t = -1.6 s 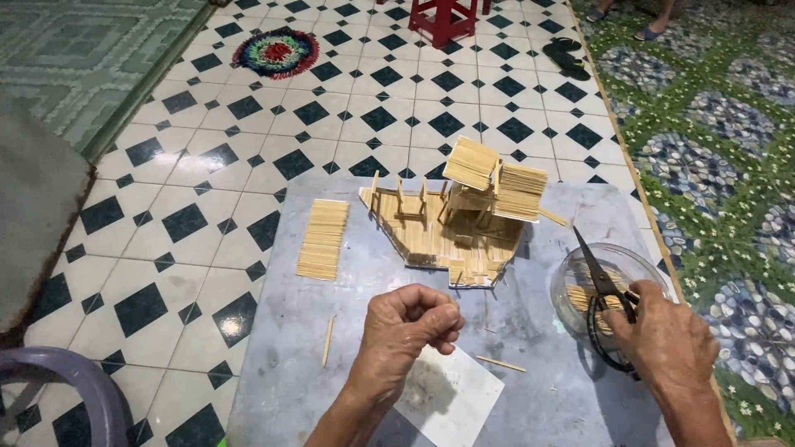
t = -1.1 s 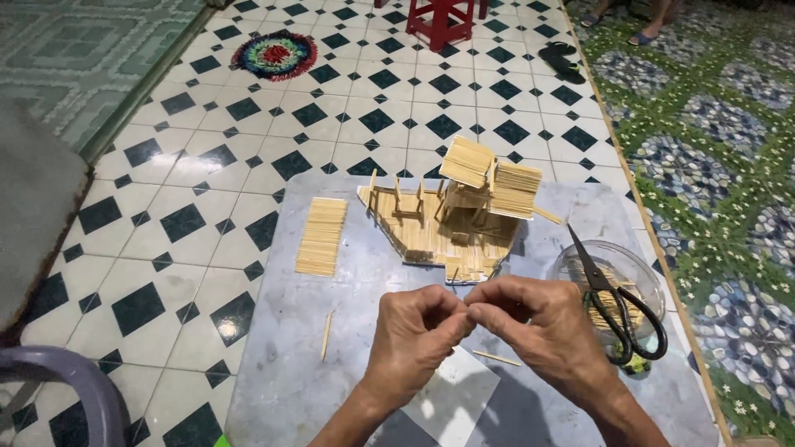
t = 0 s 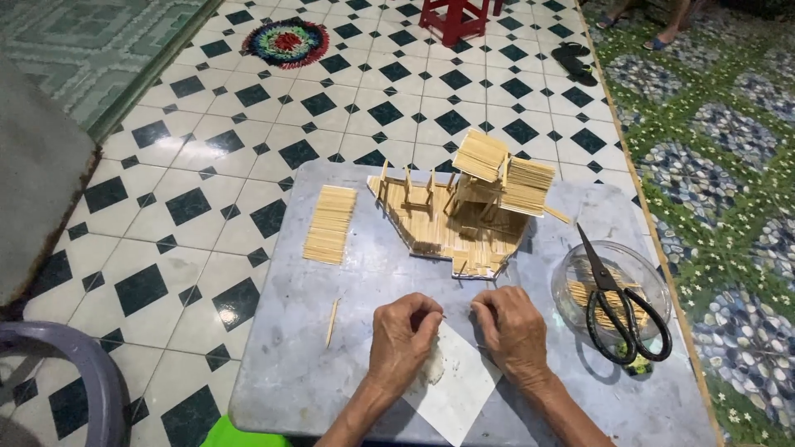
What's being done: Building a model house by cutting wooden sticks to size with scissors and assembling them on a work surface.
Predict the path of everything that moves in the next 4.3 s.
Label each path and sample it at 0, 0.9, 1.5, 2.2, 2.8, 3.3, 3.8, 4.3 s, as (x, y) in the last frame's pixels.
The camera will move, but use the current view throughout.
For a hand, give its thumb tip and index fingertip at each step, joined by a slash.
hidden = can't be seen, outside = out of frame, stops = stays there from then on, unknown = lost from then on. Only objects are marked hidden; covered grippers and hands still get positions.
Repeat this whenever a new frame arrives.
left hand: (435, 312)/(443, 320) (434, 302)/(435, 313) (433, 312)/(428, 326) (356, 297)/(362, 305) (392, 302)/(391, 312) (388, 270)/(388, 280) (362, 219)/(365, 230) (356, 161)/(357, 170)
right hand: (476, 305)/(480, 307) (442, 288)/(451, 309) (434, 297)/(444, 317) (425, 307)/(433, 324) (396, 284)/(402, 299) (398, 253)/(401, 260) (367, 204)/(375, 218) (363, 149)/(356, 150)

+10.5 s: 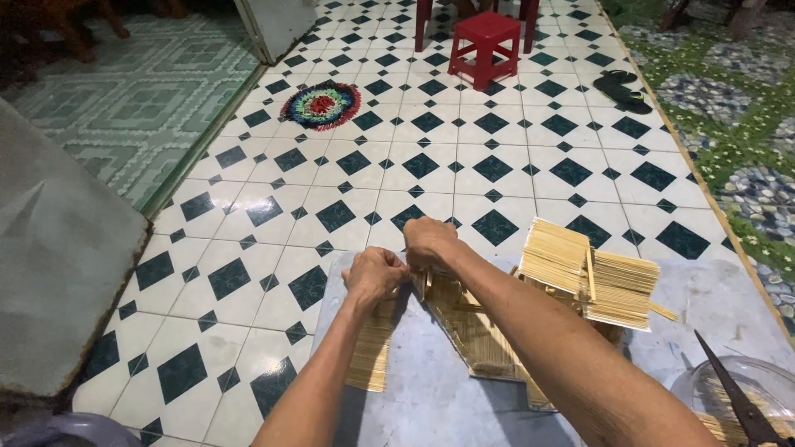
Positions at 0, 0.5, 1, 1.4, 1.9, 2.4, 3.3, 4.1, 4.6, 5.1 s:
short thin wooden stick piece: hidden hidden (408, 236) (413, 275) hidden hidden hidden hidden hidden hidden
left hand: (404, 271)/(407, 276) (403, 267)/(405, 277) (387, 235)/(386, 236) (410, 285)/(410, 273) outside/(464, 442) outside outside outside stops
right hand: (410, 264)/(411, 253) (413, 255)/(413, 252) (401, 225)/(411, 236) (422, 258)/(435, 280) outside outside outside outside outside outside

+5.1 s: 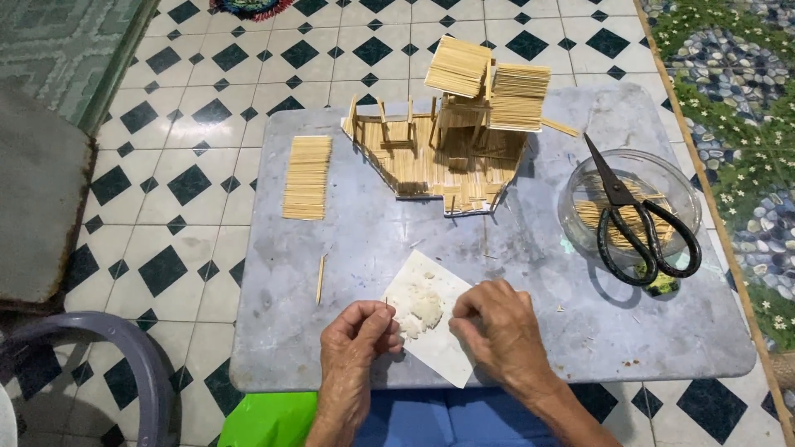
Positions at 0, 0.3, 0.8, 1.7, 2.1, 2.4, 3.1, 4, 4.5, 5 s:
short thin wooden stick piece: (386, 302) (411, 307) (474, 315) (491, 316) (491, 313) (491, 313) (501, 313) hidden hidden hidden
short thin wooden stick piece: hidden (471, 312) (491, 307) (521, 324) (514, 317) (515, 315) (524, 318) hidden hidden hidden
left hand: (388, 309)/(392, 317) (412, 315)/(415, 318) (479, 330)/(486, 327) (492, 328)/(495, 329) (493, 326)/(490, 329) (495, 323)/(492, 326) (505, 325)/(506, 332) (523, 325)/(522, 334) (524, 315)/(518, 322) (511, 289)/(505, 303)
right hand: (456, 324)/(461, 318) (486, 310)/(483, 314) (507, 316)/(513, 311) (530, 333)/(534, 337) (520, 333)/(526, 330) (523, 330)/(527, 326) (544, 334)/(534, 330) (535, 321)/(550, 319) (526, 301)/(537, 296) (514, 279)/(525, 272)

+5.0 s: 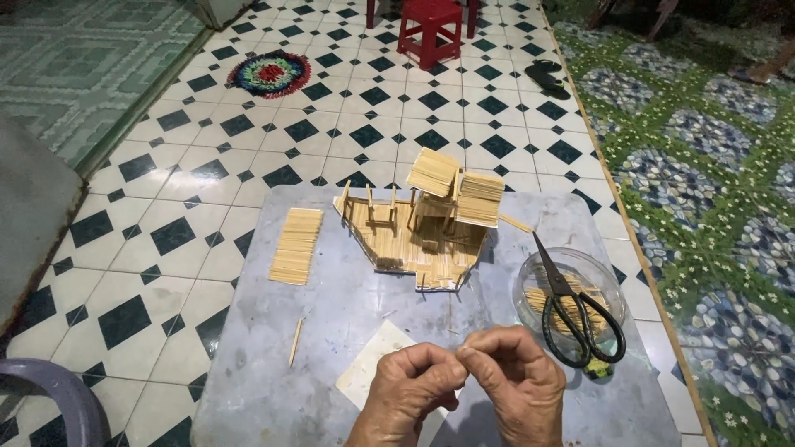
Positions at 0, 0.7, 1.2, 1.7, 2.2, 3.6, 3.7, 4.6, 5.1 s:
left hand: (464, 362)/(458, 374) (448, 351)/(448, 361) (445, 355)/(443, 365) (447, 362)/(445, 374) (456, 366)/(450, 380) (456, 360)/(455, 380) (457, 360)/(456, 377) (456, 353)/(455, 369) (456, 351)/(448, 358)
right hand: (466, 353)/(475, 348) (457, 346)/(453, 349) (453, 346)/(451, 355) (450, 353)/(453, 362) (456, 356)/(462, 368) (458, 362)/(463, 365) (461, 362)/(463, 365) (462, 345)/(460, 361) (463, 343)/(457, 355)

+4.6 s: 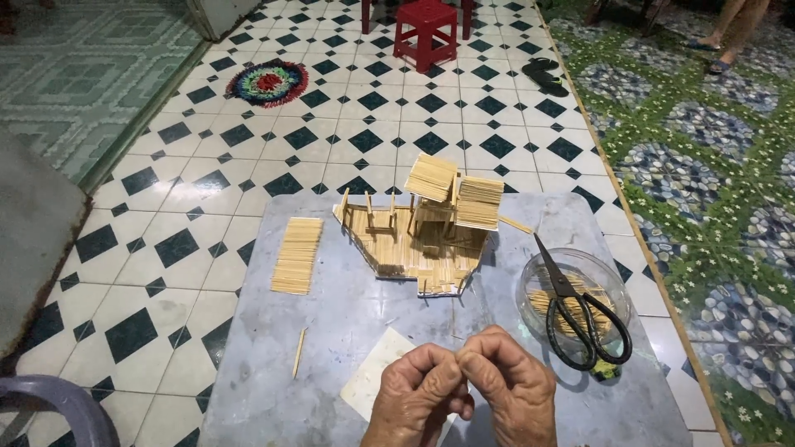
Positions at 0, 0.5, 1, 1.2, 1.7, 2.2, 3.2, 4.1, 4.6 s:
left hand: (459, 359)/(458, 376) (459, 357)/(451, 365) (452, 347)/(460, 348) (453, 355)/(459, 359) (448, 349)/(447, 359) (453, 333)/(452, 343) (464, 346)/(473, 350) (459, 366)/(481, 361) (433, 344)/(435, 349)
right hand: (464, 352)/(463, 368) (465, 349)/(460, 362) (463, 359)/(468, 384) (462, 363)/(470, 390) (460, 359)/(461, 367) (463, 347)/(470, 361) (474, 356)/(476, 369) (464, 347)/(467, 364) (443, 342)/(455, 355)

